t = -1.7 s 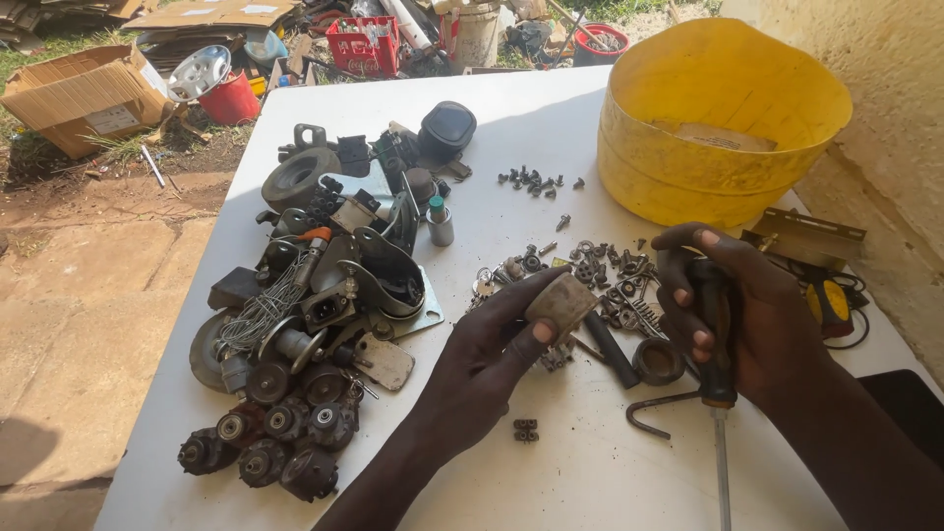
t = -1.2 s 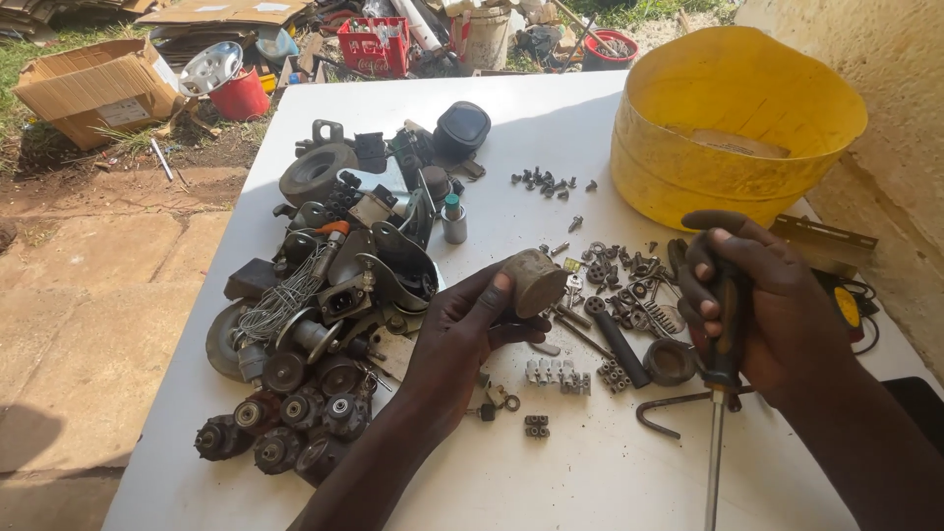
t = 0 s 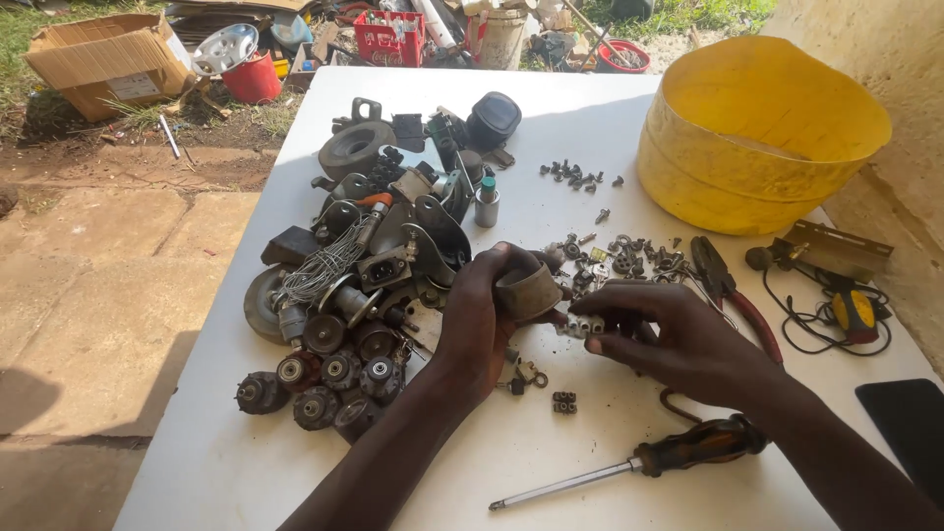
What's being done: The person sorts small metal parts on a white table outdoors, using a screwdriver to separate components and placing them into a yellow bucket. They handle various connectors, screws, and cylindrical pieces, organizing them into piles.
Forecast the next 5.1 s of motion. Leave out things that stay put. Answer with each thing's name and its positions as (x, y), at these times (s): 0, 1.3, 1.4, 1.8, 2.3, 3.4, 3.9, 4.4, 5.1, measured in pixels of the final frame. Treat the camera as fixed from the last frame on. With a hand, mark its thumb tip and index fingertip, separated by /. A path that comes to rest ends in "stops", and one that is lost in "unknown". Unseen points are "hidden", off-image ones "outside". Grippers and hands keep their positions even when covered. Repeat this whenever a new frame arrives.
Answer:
wide metal ring sleeve: (527, 288) (544, 306) (545, 309) (534, 306) hidden hidden (541, 313) (541, 315) (559, 328)
white terminal block strip: (575, 324) (599, 281) (597, 281) (595, 282) (597, 280) (597, 284) (595, 283) (591, 284) (587, 307)
short grey terminal block piece: (596, 327) (630, 292) (630, 292) (627, 300) (629, 291) (620, 297) (619, 294) (619, 292) (619, 306)
left hand: (506, 252)/(539, 276) (598, 290)/(599, 267) (599, 290)/(600, 268) (578, 272)/(590, 295) (579, 273)/(579, 312) (584, 284)/(596, 271) (587, 286)/(600, 265) (589, 290)/(603, 266) (617, 316)/(609, 293)
right hand: (590, 340)/(567, 308) (625, 322)/(619, 268) (625, 318)/(619, 274) (626, 321)/(615, 290) (626, 312)/(618, 276) (621, 307)/(615, 304) (625, 302)/(611, 297) (625, 301)/(614, 293) (614, 313)/(608, 307)

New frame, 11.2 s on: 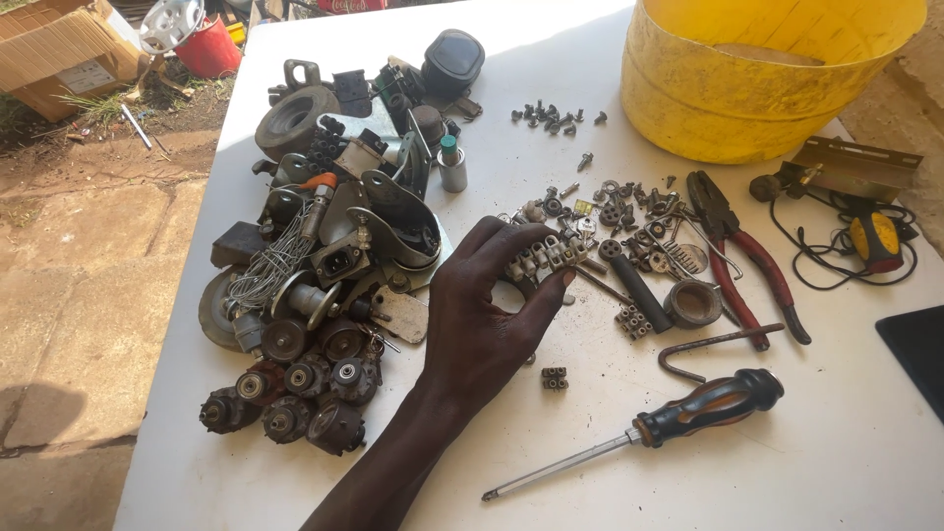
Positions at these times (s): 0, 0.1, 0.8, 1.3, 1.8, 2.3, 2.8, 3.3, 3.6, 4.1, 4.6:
wide metal ring sleeve: (509, 295) (504, 293) (508, 294) (483, 277) (497, 286) (520, 303) (775, 59) hidden hidden hidden hidden
white terminal block strip: (537, 258) (532, 256) (557, 257) (513, 241) (511, 219) (515, 213) (507, 230) (523, 251) (537, 251) (522, 237) (536, 246)
short grey terminal block piece: (572, 249) (569, 249) (596, 254) (599, 286) (667, 246) (746, 199) (837, 145) hidden hidden hidden hidden
black tube: (636, 291) (636, 291) (636, 291) (636, 291) (636, 291) (636, 291) (636, 291) (636, 291) (638, 307) (682, 221) (661, 226)
left hand: (569, 271)/(553, 237) (566, 273)/(550, 237) (560, 271)/(573, 240) (530, 249)/(528, 229) (507, 230)/(515, 250) (510, 226)/(525, 226) (514, 248)/(526, 218) (527, 264)/(526, 241) (536, 268)/(527, 246) (520, 252)/(522, 225) (532, 261)/(519, 250)

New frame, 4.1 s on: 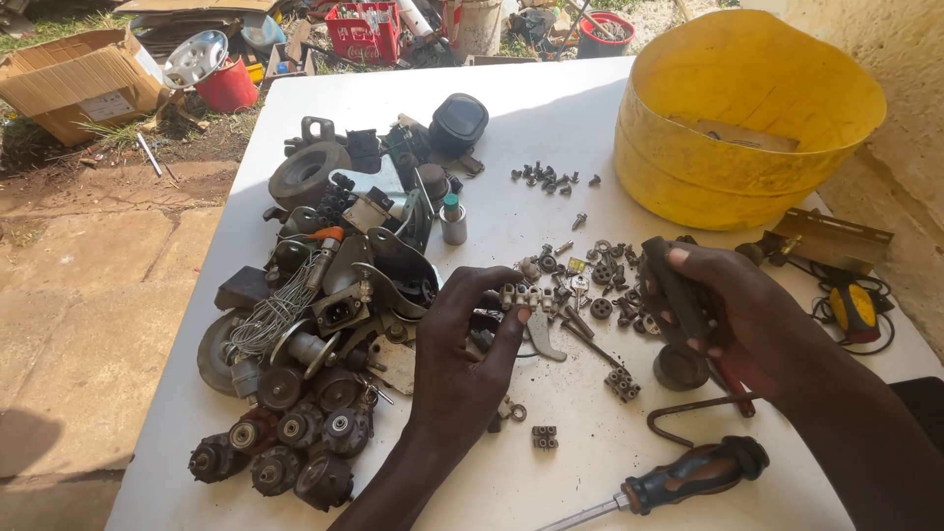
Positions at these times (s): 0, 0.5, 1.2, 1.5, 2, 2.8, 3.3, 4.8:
white terminal block strip: (528, 296) (541, 303) (547, 308) (571, 339) (585, 378) stops
black tube: (677, 291) (658, 293) (648, 288) (616, 329) (609, 343) (609, 343) (609, 343) (618, 343)
left hand: (525, 308)/(528, 283) (536, 317)/(524, 306) (530, 325)/(532, 303) (561, 357)/(563, 335) (540, 334)/(553, 300) (517, 323)/(528, 259) (524, 325)/(514, 245) (578, 377)/(602, 348)
right hand: (668, 260)/(647, 296) (652, 268)/(630, 269) (664, 271)/(624, 277) (610, 331)/(614, 337) (611, 268)/(616, 270) (551, 231)/(551, 232) (574, 210)/(557, 219) (685, 254)/(677, 244)

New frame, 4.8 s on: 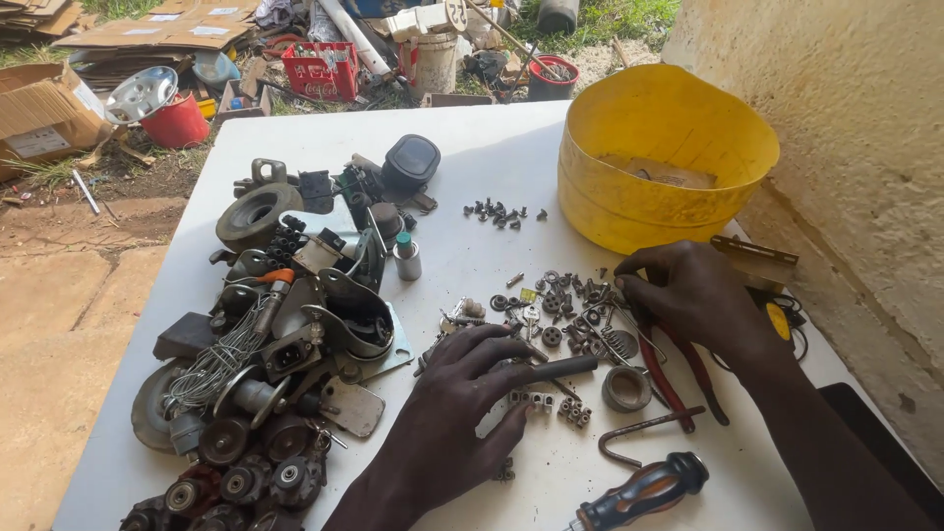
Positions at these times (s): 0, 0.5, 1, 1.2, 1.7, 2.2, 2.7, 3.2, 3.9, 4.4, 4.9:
black tube: (561, 367) (557, 363) (557, 364) (557, 363) (560, 362) (565, 393) (547, 392) stops
left hand: (525, 403)/(545, 374) (520, 387)/(529, 380) (517, 382)/(529, 372) (520, 391)/(537, 366) (525, 403)/(549, 373) (540, 415)/(564, 405) (477, 371)/(496, 298) (424, 373)/(457, 285) (429, 330)/(439, 275) (421, 322)/(434, 278) (405, 325)/(435, 313)
right hand: (620, 280)/(614, 271) (665, 245)/(642, 253) (623, 303)/(609, 285) (630, 293)/(611, 277) (623, 308)/(615, 297) (638, 249)/(638, 284) (576, 306)/(574, 316) (553, 378)/(539, 350) (551, 393)/(546, 388) (553, 373)/(540, 366) (556, 360)/(541, 355)

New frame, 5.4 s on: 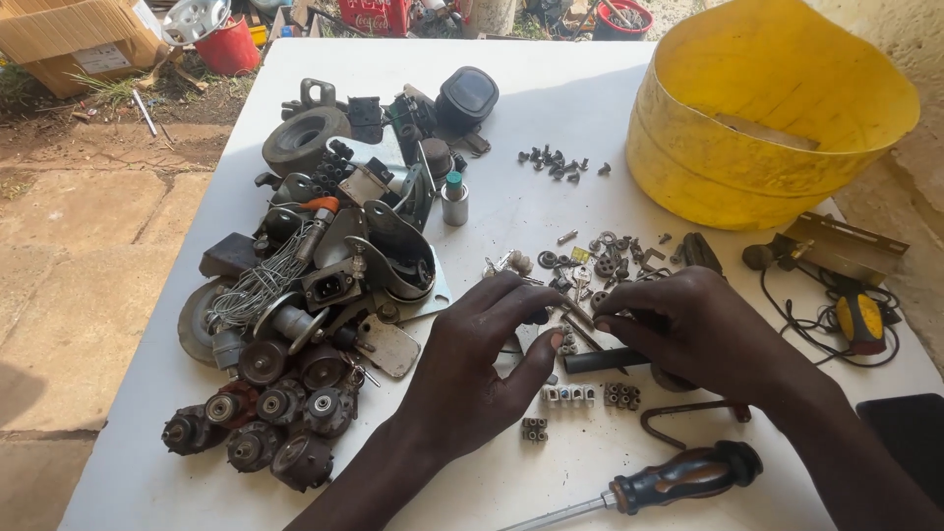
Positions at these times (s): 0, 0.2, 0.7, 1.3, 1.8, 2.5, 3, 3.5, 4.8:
left hand: (552, 334)/(563, 303) (567, 348)/(574, 307) (525, 326)/(557, 298) (521, 334)/(552, 279) (480, 309)/(511, 248) (480, 323)/(509, 238) (483, 317)/(492, 232) (480, 289)/(516, 268) (572, 321)/(573, 322)
right hand: (604, 329)/(593, 325) (603, 332)/(590, 325) (607, 325)/(594, 320) (608, 332)/(594, 324) (572, 304)/(540, 291) (598, 319)/(593, 320) (611, 304)/(599, 287) (622, 278)/(610, 264) (735, 185)/(732, 183)

